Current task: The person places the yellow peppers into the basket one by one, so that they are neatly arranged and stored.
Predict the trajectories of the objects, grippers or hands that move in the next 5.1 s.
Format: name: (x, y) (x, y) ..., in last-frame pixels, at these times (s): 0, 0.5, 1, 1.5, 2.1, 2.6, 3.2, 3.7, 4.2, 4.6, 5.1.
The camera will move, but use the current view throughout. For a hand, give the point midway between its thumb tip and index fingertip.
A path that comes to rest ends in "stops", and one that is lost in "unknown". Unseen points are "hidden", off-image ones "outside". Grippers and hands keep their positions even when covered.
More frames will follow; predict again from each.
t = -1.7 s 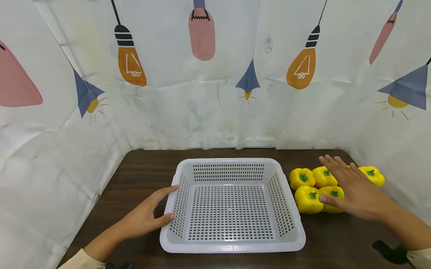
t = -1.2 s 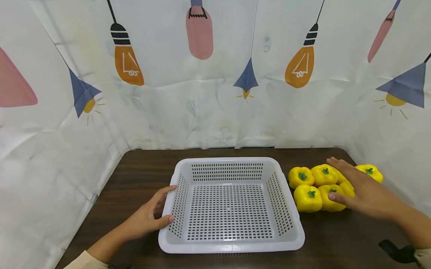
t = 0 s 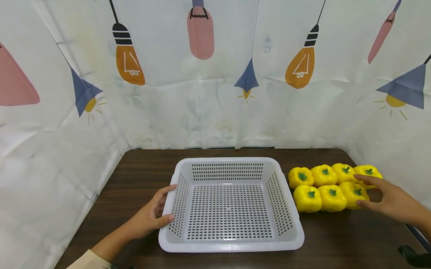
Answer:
yellow bell pepper: (354, 195) (354, 195) (354, 195) (356, 192) (359, 180) (356, 172) (344, 165) (332, 161) (324, 159) (319, 157) (309, 158)
right hand: (351, 191) (354, 193) (354, 195) (359, 192) (363, 181) (358, 171) (347, 164) (336, 160) (327, 159) (320, 158) (310, 158)

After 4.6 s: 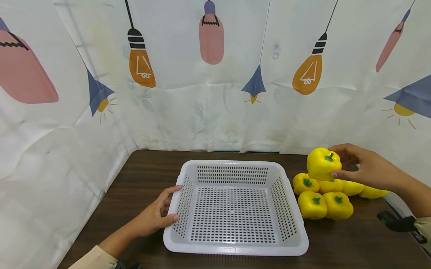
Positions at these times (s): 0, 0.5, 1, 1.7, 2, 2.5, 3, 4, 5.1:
yellow bell pepper: (324, 164) (314, 164) (303, 162) (285, 162) (279, 161) (268, 161) (261, 161) (249, 162) (233, 164)
right hand: (325, 164) (315, 163) (304, 163) (285, 163) (279, 162) (267, 162) (260, 162) (247, 164) (230, 166)

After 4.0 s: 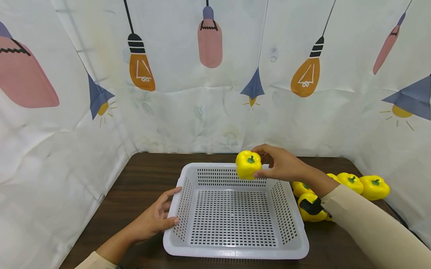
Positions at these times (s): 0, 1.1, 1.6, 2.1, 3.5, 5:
yellow bell pepper: (249, 164) (232, 167) (226, 169) (220, 173) (208, 181) (201, 187)
right hand: (246, 166) (230, 168) (223, 170) (217, 173) (204, 183) (196, 189)

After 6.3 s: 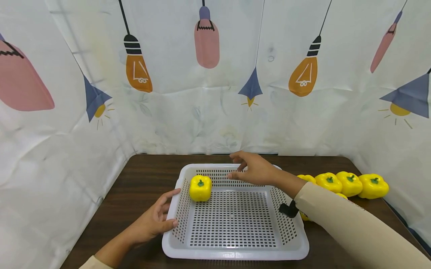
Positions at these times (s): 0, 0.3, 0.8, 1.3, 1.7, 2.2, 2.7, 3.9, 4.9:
right hand: (222, 167) (234, 164) (255, 164) (278, 168) (295, 174) (307, 178) (322, 187) (337, 204) (343, 198)

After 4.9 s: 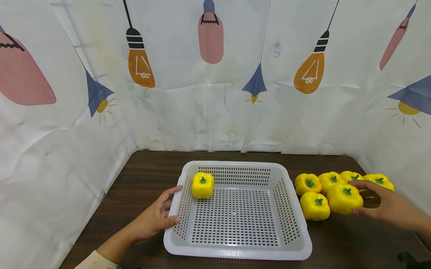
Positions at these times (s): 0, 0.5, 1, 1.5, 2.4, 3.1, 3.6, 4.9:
yellow bell pepper: (345, 199) (346, 187) (333, 180) (320, 175) (296, 172) (280, 172) (270, 174) (249, 182)
right hand: (349, 199) (349, 186) (338, 178) (323, 174) (297, 171) (280, 171) (269, 172) (246, 182)

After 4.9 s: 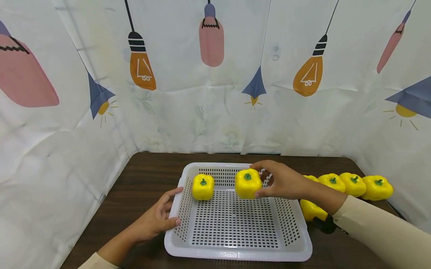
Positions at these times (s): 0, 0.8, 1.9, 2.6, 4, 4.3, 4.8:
yellow bell pepper: (249, 184) (234, 185) (219, 196) (209, 200) (201, 205) (201, 205) (199, 207)
right hand: (246, 183) (231, 185) (215, 196) (206, 201) (198, 206) stops

